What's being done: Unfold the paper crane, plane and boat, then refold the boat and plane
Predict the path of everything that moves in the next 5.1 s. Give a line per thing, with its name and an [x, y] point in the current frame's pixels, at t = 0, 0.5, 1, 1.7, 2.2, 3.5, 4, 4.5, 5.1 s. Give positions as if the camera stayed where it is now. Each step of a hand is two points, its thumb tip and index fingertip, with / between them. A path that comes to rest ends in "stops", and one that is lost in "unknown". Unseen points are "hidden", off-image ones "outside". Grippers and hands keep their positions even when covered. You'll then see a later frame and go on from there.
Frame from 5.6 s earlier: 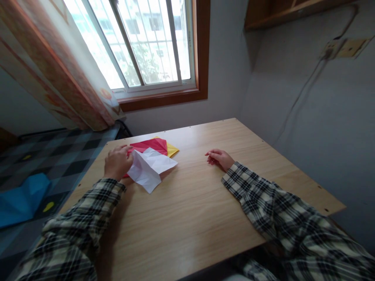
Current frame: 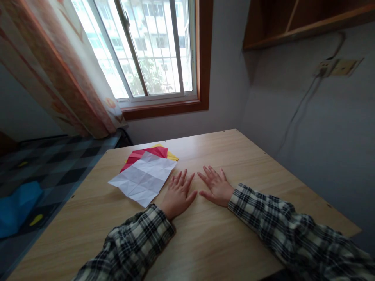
white creased paper sheet: [145, 177] [145, 177] [145, 177] [142, 179] [143, 175] [191, 180] [201, 180] [211, 182] [210, 179]
left hand: [195, 192]/[193, 176] [196, 192]/[194, 178] [196, 192]/[194, 178] [180, 183]/[175, 175] [177, 178]/[166, 161] [199, 207]/[211, 195] [190, 190]/[193, 190] [188, 196]/[199, 186] [200, 200]/[202, 198]
right hand: [199, 192]/[198, 173] [198, 192]/[198, 176] [199, 192]/[198, 177] [202, 187]/[200, 177] [203, 187]/[200, 177] [212, 180]/[208, 176] [216, 170]/[215, 167] [223, 164]/[223, 163] [222, 164]/[222, 163]

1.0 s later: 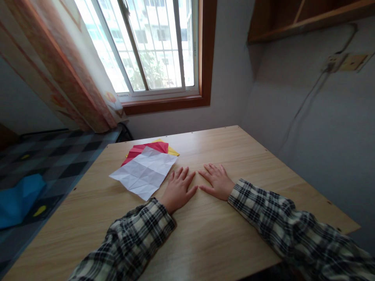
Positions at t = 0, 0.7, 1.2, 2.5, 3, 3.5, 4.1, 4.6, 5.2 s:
white creased paper sheet: [145, 172] [143, 172] [144, 168] [192, 173] [202, 173] [212, 176] [212, 173] [204, 166] [200, 168]
left hand: [196, 187]/[195, 173] [180, 178]/[176, 170] [178, 173]/[167, 155] [199, 201]/[212, 190] [190, 185]/[193, 184] [188, 191]/[199, 181] [200, 195]/[202, 192] [179, 174]/[184, 173] [181, 174]/[176, 170]
right hand: [199, 186]/[199, 172] [203, 182]/[201, 172] [203, 182]/[200, 172] [212, 175]/[208, 172] [216, 165]/[215, 163] [224, 160]/[224, 158] [223, 160]/[223, 158] [222, 160]/[223, 158] [218, 164]/[221, 163]

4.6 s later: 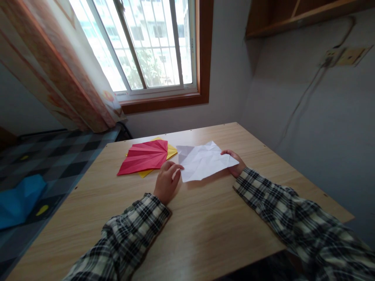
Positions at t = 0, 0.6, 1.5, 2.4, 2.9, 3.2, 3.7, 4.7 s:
white creased paper sheet: [203, 162] [199, 163] [196, 164] [193, 157] stops
left hand: [179, 171]/[184, 170] [181, 170]/[176, 167] [183, 171]/[182, 166] [180, 169]/[179, 163] [178, 165]/[179, 165] [178, 164]/[179, 167] [178, 164]/[178, 167] [178, 165]/[173, 157]
right hand: [221, 157]/[222, 155] [217, 160]/[220, 159] [215, 163]/[214, 159] [214, 161]/[212, 161] [213, 160]/[213, 162] [214, 160]/[214, 162] [214, 159]/[217, 162] [213, 162]/[214, 153]

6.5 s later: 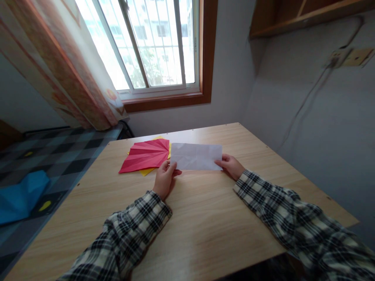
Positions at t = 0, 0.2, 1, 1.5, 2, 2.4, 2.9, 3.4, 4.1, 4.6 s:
white creased paper sheet: [196, 157] [197, 157] [197, 157] [196, 157] [198, 157] [198, 156] [198, 152] [192, 161] [194, 163] [198, 168]
left hand: [178, 163]/[176, 164] [178, 162]/[176, 164] [179, 164]/[178, 164] [178, 163]/[176, 164] [179, 163]/[177, 165] [179, 163]/[177, 168] [182, 166]/[179, 167] [186, 164]/[187, 161] [188, 162]/[189, 160] [192, 165]/[195, 163]
right hand: [214, 162]/[212, 159] [214, 161]/[213, 159] [216, 158]/[215, 157] [215, 160]/[214, 160] [213, 163]/[213, 161] [213, 161]/[213, 160] [214, 159]/[213, 159] [201, 177]/[198, 167] [212, 154]/[201, 164] [206, 165]/[202, 165]

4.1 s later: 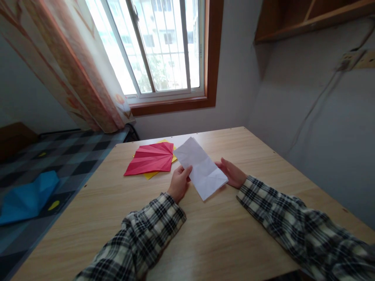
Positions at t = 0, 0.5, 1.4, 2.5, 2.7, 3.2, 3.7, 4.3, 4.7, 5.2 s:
white creased paper sheet: [200, 167] [204, 173] [207, 173] [203, 169] [203, 169] [204, 170] [206, 179] stops
left hand: [194, 167]/[194, 164] [198, 169]/[200, 167] [200, 171]/[203, 168] [197, 168]/[199, 166] [197, 169]/[199, 165] [197, 170]/[199, 165] [196, 170]/[198, 168] [193, 170]/[197, 170] [200, 173]/[199, 170] [199, 172]/[196, 164]
right hand: [218, 158]/[207, 168] [212, 169]/[208, 170] [211, 169]/[208, 166] [211, 169]/[210, 166] [212, 169]/[211, 165] [212, 168]/[212, 164] [214, 169]/[212, 166] [215, 170]/[212, 168] [215, 169]/[211, 166] [209, 170]/[206, 170]

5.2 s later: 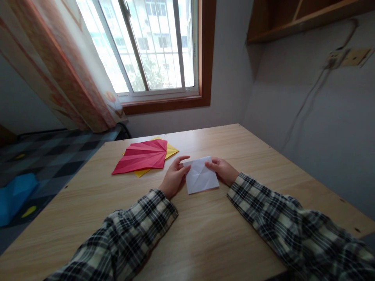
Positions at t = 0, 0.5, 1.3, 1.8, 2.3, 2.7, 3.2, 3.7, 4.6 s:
white creased paper sheet: [201, 175] [201, 175] [202, 176] [204, 182] [204, 182] [203, 180] [203, 170] [197, 163] [195, 155]
left hand: [193, 166]/[190, 159] [193, 166]/[191, 158] [197, 167]/[198, 168] [200, 172]/[198, 175] [199, 167]/[195, 177] [197, 165]/[197, 173] [199, 168]/[200, 172] [194, 162]/[196, 163] [195, 164]/[194, 164]
right hand: [204, 163]/[201, 165] [203, 167]/[199, 165] [204, 167]/[201, 166] [204, 166]/[203, 170] [205, 165]/[205, 171] [208, 161]/[206, 167] [209, 158]/[207, 162] [204, 170]/[202, 168] [205, 164]/[207, 167]

